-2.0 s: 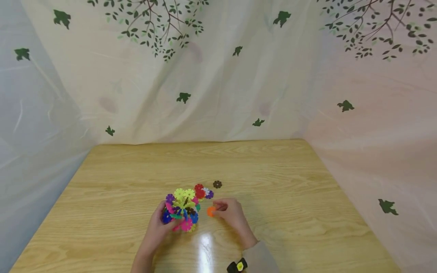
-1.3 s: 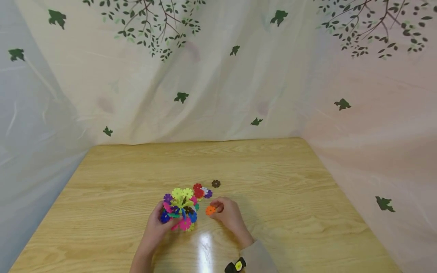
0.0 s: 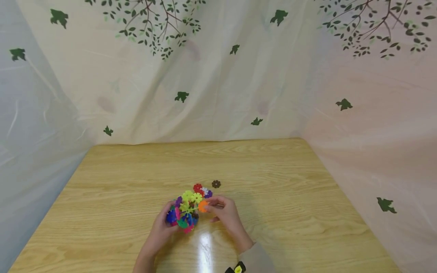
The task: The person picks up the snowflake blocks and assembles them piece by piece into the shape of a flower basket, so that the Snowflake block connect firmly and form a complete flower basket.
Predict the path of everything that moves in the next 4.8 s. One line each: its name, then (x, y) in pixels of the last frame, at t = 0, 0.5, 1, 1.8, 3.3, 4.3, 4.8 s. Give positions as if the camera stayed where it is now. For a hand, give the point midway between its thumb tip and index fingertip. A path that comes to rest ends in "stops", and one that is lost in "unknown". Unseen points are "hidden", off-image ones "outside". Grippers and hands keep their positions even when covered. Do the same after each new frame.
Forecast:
multicolored snowflake block basket: (184, 212) (186, 213) (178, 208) (152, 207) (166, 206) (178, 206) (173, 202)
orange snowflake block: (203, 206) (203, 209) (195, 202) (169, 198) (182, 198) (194, 196) (189, 193)
red snowflake block: (200, 193) (200, 193) (200, 193) (200, 193) (198, 195) (195, 209) (191, 205)
left hand: (183, 214) (186, 214) (175, 211) (152, 208) (164, 210) (177, 212) (172, 206)
right hand: (205, 204) (206, 207) (208, 199) (201, 190) (199, 193) (197, 207) (197, 203)

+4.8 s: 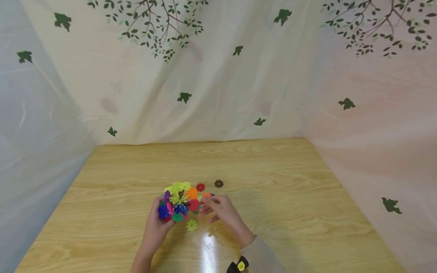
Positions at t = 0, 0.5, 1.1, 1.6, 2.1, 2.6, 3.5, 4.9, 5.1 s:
multicolored snowflake block basket: (177, 202) (157, 198) (163, 200) (172, 203) (176, 205) (179, 205) (183, 203) (252, 191) (252, 191)
orange snowflake block: (192, 193) (170, 186) (175, 187) (181, 188) (187, 190) (190, 190) (188, 187) (249, 177) (249, 177)
red snowflake block: (194, 206) (175, 195) (181, 196) (188, 197) (192, 199) (195, 199) (196, 192) (257, 180) (257, 180)
yellow snowflake block: (192, 225) (191, 224) (192, 219) (191, 208) (192, 210) (195, 210) (199, 202) (263, 186) (263, 186)
left hand: (175, 206) (157, 205) (161, 204) (170, 207) (173, 209) (177, 208) (177, 205) (181, 202) (180, 200)
right hand: (200, 203) (192, 225) (194, 216) (194, 207) (195, 208) (196, 210) (201, 200) (264, 183) (267, 182)

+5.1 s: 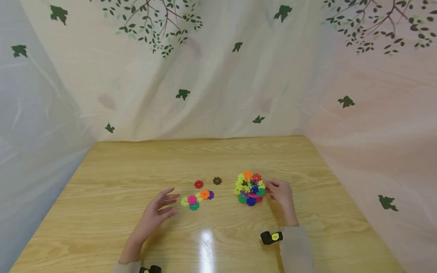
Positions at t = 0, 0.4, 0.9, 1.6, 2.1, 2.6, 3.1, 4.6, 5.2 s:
orange snowflake block: (205, 195) (205, 195) (204, 194) (201, 193) (200, 193) (200, 195) (200, 197) (195, 190) (197, 194)
purple snowflake block: (210, 195) (210, 195) (210, 195) (210, 195) (210, 195) (210, 195) (210, 195) (204, 185) (209, 193)
left hand: (178, 199) (188, 195) (192, 200) (187, 194) (191, 196) (190, 196) (191, 199) (188, 193) (189, 196)
right hand: (266, 181) (233, 178) (207, 194) (204, 192) (203, 194) (202, 195) (203, 197) (206, 190) (207, 193)

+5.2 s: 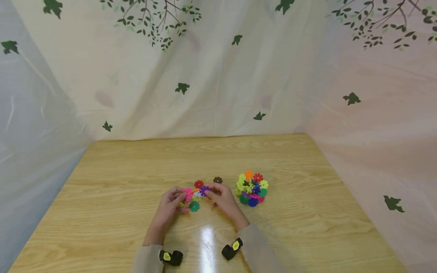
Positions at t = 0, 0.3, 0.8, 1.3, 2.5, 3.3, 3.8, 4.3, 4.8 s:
pink snowflake block: (188, 194) (187, 194) (187, 194) (187, 195) (188, 195) (187, 191) (185, 194) (177, 190) (172, 187)
orange snowflake block: (195, 190) (194, 191) (194, 196) (194, 198) (194, 198) (193, 195) (192, 197) (184, 191) (179, 188)
purple snowflake block: (204, 191) (203, 192) (202, 195) (201, 199) (201, 198) (201, 194) (199, 196) (191, 190) (187, 188)
left hand: (188, 193) (187, 193) (187, 193) (187, 196) (187, 196) (189, 192) (191, 195) (182, 189) (176, 186)
right hand: (206, 190) (206, 191) (203, 196) (202, 200) (202, 198) (203, 195) (202, 196) (197, 203) (193, 207)

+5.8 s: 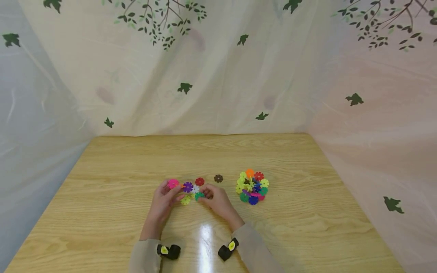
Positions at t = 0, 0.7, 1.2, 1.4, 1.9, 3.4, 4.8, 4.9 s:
pink snowflake block: (173, 184) (176, 189) (179, 193) (180, 193) (180, 195) (182, 193) (182, 195) (182, 196)
orange snowflake block: (181, 187) (184, 189) (188, 190) (187, 190) (188, 193) stops
green snowflake block: (199, 196) (200, 193) (201, 192) (202, 191) (201, 193) (203, 190) stops
left hand: (180, 185) (186, 188) (191, 187) (192, 186) (194, 191) stops
right hand: (199, 196) (199, 195) (202, 195) (202, 194) (202, 196) (203, 191) stops

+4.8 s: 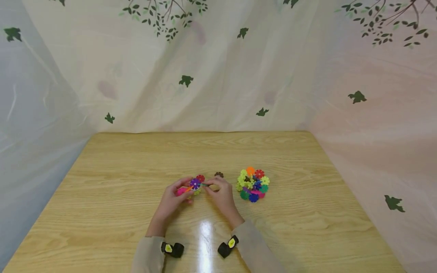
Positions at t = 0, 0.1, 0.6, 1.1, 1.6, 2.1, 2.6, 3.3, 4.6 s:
pink snowflake block: (182, 192) (182, 193) (175, 193) (170, 198) (172, 199) (174, 200) (176, 201) hidden (175, 197)
purple snowflake block: (195, 184) (194, 185) (183, 183) (173, 182) (177, 185) (179, 186) (181, 188) (184, 191) (187, 186)
green snowflake block: (203, 184) (203, 186) (193, 184) (181, 182) (186, 184) (187, 186) (190, 189) (191, 193) (195, 189)
white snowflake block: hidden hidden (194, 187) (195, 187) (196, 186) (196, 188) (197, 191) (198, 195) (201, 190)
left hand: (194, 185) (195, 186) (186, 182) (178, 182) (182, 185) (184, 188) (186, 190) (189, 193) (178, 180)
right hand: (203, 185) (202, 185) (200, 186) (195, 188) (195, 186) (196, 187) (197, 191) (198, 195) (202, 190)

